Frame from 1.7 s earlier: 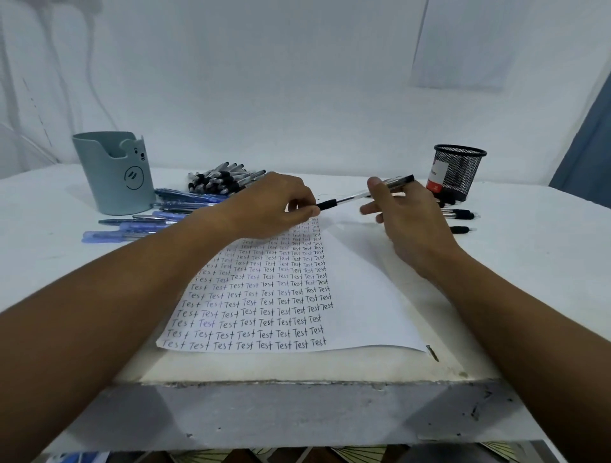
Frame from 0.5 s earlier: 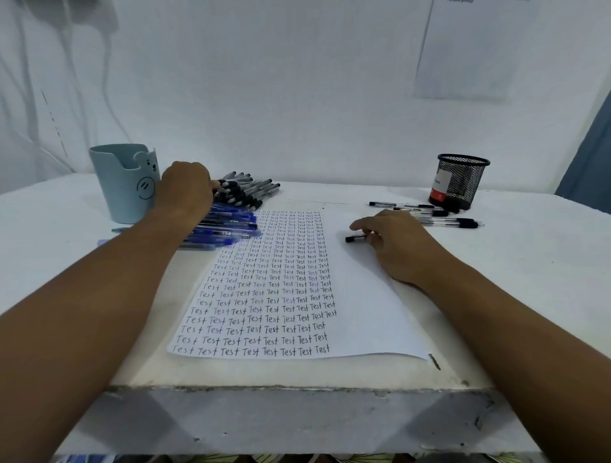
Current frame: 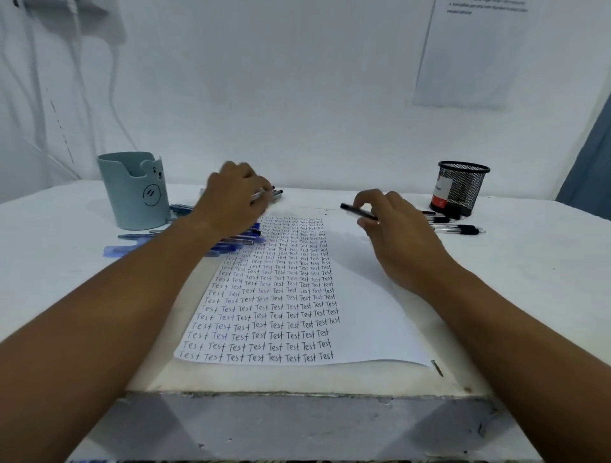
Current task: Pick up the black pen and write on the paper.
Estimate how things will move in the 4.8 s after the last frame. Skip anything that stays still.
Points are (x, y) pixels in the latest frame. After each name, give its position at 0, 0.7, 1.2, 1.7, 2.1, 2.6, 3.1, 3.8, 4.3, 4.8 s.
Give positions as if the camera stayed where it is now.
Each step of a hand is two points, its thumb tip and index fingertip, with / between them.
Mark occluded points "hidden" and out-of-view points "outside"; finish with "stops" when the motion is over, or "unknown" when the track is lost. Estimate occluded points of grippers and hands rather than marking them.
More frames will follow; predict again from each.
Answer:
clear pen with black grip: (374, 217) (402, 218) (464, 188) (389, 220) (376, 262) (373, 266) (378, 268) (375, 269) (379, 269) (379, 245)
left hand: (268, 192)/(267, 185) (305, 241)/(307, 232) (312, 255)/(322, 239) (316, 270)/(331, 244) (316, 274)/(329, 241) (315, 275)/(330, 242) (315, 276)/(330, 245) (315, 275)/(329, 243) (314, 274)/(330, 243) (305, 240)/(309, 231)
right hand: (363, 216)/(354, 202) (388, 196)/(390, 160) (451, 176)/(467, 182) (350, 250)/(374, 219) (341, 302)/(358, 274) (341, 307)/(358, 282) (344, 307)/(361, 282) (346, 313)/(359, 284) (348, 310)/(363, 283) (348, 273)/(363, 256)

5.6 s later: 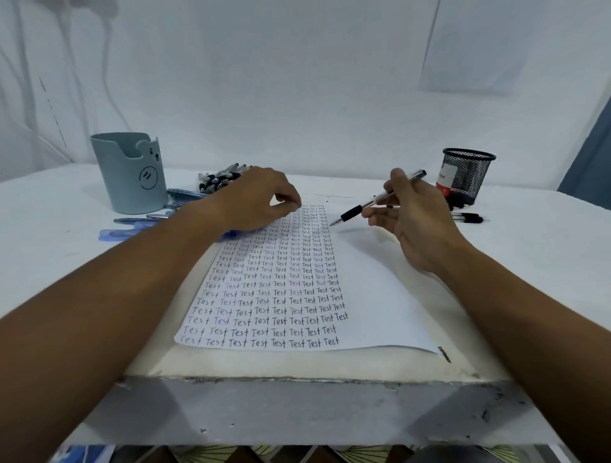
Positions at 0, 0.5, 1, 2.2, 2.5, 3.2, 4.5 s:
clear pen with black grip: (378, 198) (368, 198) (288, 162) (232, 172) hidden hidden hidden
clear pen with black grip: (456, 218) (456, 218) (456, 218) (456, 218) (435, 215) (388, 186) hidden
left hand: (296, 205)/(300, 206) (330, 208)/(328, 214) (274, 173)/(267, 176) (220, 161)/(210, 167) (222, 160)/(210, 159) (279, 184)/(278, 175) (319, 251)/(333, 228)
right hand: (395, 169)/(386, 186) (379, 177)/(380, 180) (385, 206)/(377, 190) (412, 214)/(405, 209) (417, 216)/(411, 209) (371, 180)/(357, 171) (354, 250)/(362, 237)

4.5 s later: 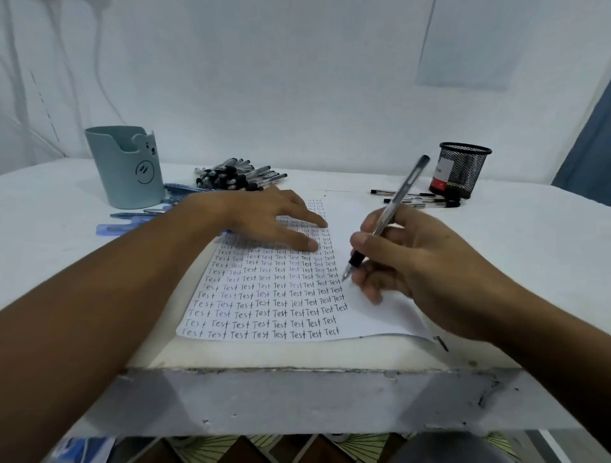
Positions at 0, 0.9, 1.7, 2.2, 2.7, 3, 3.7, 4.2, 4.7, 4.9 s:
clear pen with black grip: (386, 218) (381, 253) (384, 247) (385, 247) (385, 247) (387, 216) (380, 172) (382, 178) (360, 171) (353, 175)
left hand: (317, 245)/(330, 223) (318, 252)/(331, 224) (319, 251)/(331, 224) (318, 251)/(331, 223) (318, 250)/(331, 223) (314, 246)/(324, 220) (311, 240)/(322, 216) (311, 232)/(316, 218) (321, 208)/(313, 202) (316, 198)/(298, 198)
right hand: (352, 243)/(360, 230) (345, 295)/(359, 275) (347, 293)/(362, 271) (346, 290)/(363, 271) (347, 290)/(364, 272) (352, 239)/(365, 236) (362, 166)/(360, 168) (378, 154)/(363, 163) (367, 167)/(383, 157) (359, 169)/(374, 160)

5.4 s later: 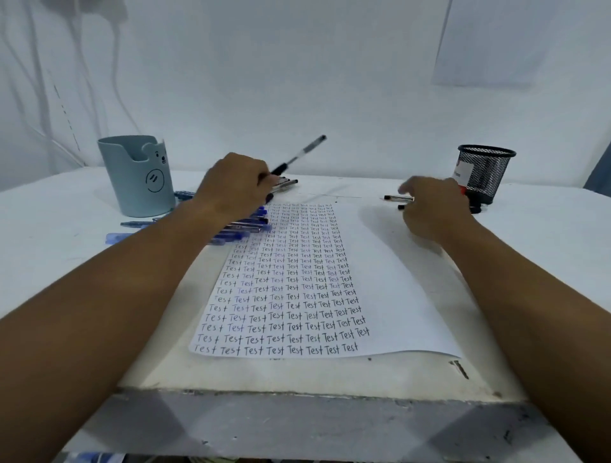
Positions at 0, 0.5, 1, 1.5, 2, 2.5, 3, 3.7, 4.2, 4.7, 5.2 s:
clear pen with black grip: (292, 160) (245, 169) (240, 174) hidden hidden hidden hidden hidden hidden hidden hidden
clear pen with black grip: hidden hidden (405, 219) (400, 209) (380, 176) (403, 190) (390, 220) (416, 269) stops
left hand: (278, 173)/(268, 185) (234, 170)/(221, 180) (237, 177)/(221, 184) (243, 179)/(226, 186) (287, 194)/(277, 196) (331, 240)/(335, 230) (341, 264)/(358, 233) (343, 269)/(360, 237) stops
right hand: (409, 201)/(403, 189) (420, 216)/(414, 213) (398, 213)/(378, 205) (388, 207)/(374, 207) (370, 167)/(359, 146) (393, 169)/(394, 142) (360, 246)/(371, 214) (370, 318)/(385, 298) (370, 319)/(383, 301) (370, 318)/(385, 299) (372, 321)/(388, 302)

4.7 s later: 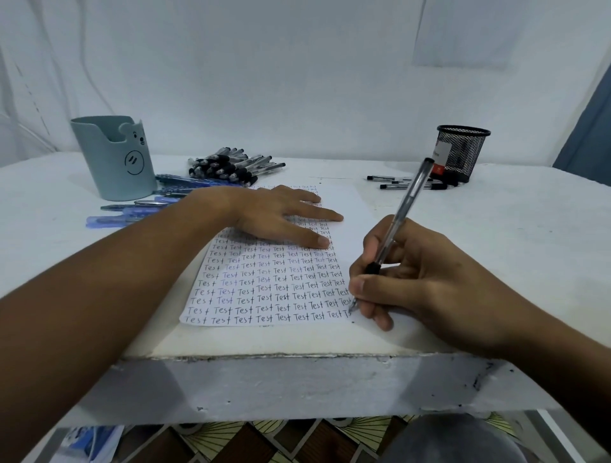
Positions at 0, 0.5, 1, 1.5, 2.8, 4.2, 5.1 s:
clear pen with black grip: (391, 235) (393, 239) (395, 239) (395, 216) (352, 145) (217, 150) hidden
clear pen with black grip: (414, 187) (414, 187) (414, 187) (414, 187) hidden (427, 189) (376, 184)
left hand: (327, 244)/(343, 215) (327, 244)/(343, 216) (326, 244)/(343, 216) (315, 209)/(318, 199) (299, 186)/(296, 186) (201, 142)/(190, 152) (204, 146)/(189, 151)
right hand: (353, 285)/(366, 267) (355, 288)/(370, 269) (361, 286)/(372, 267) (353, 237)/(368, 237) (356, 128)/(356, 135) (394, 186)/(388, 181) (366, 180)/(354, 177)

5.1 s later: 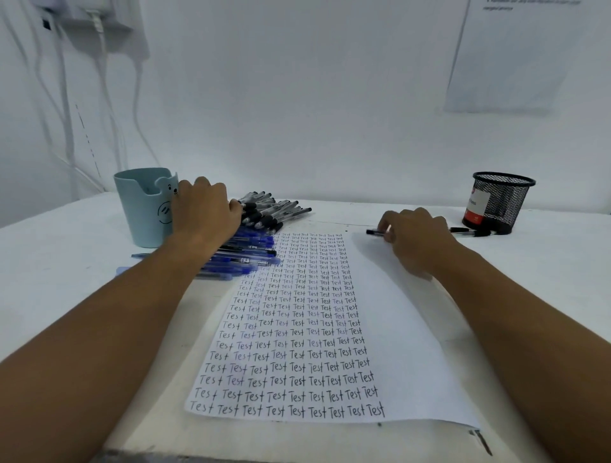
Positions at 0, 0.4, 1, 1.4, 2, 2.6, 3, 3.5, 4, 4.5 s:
clear pen with black grip: (406, 236) (393, 213) (383, 198) (377, 202) (374, 203) (377, 204) (374, 200) (376, 201) (376, 199) (387, 199)
left hand: (233, 195)/(218, 199) (304, 230)/(299, 221) (330, 258)/(325, 250) (329, 254)/(326, 247) stops
right hand: (394, 231)/(382, 226) (390, 188)/(373, 168) (382, 188)/(380, 197) (354, 223)/(367, 208) (350, 226)/(363, 211) (351, 225)/(365, 212) (352, 227)/(363, 212) (353, 228)/(364, 212) (354, 227)/(363, 212) (361, 222)/(374, 208)

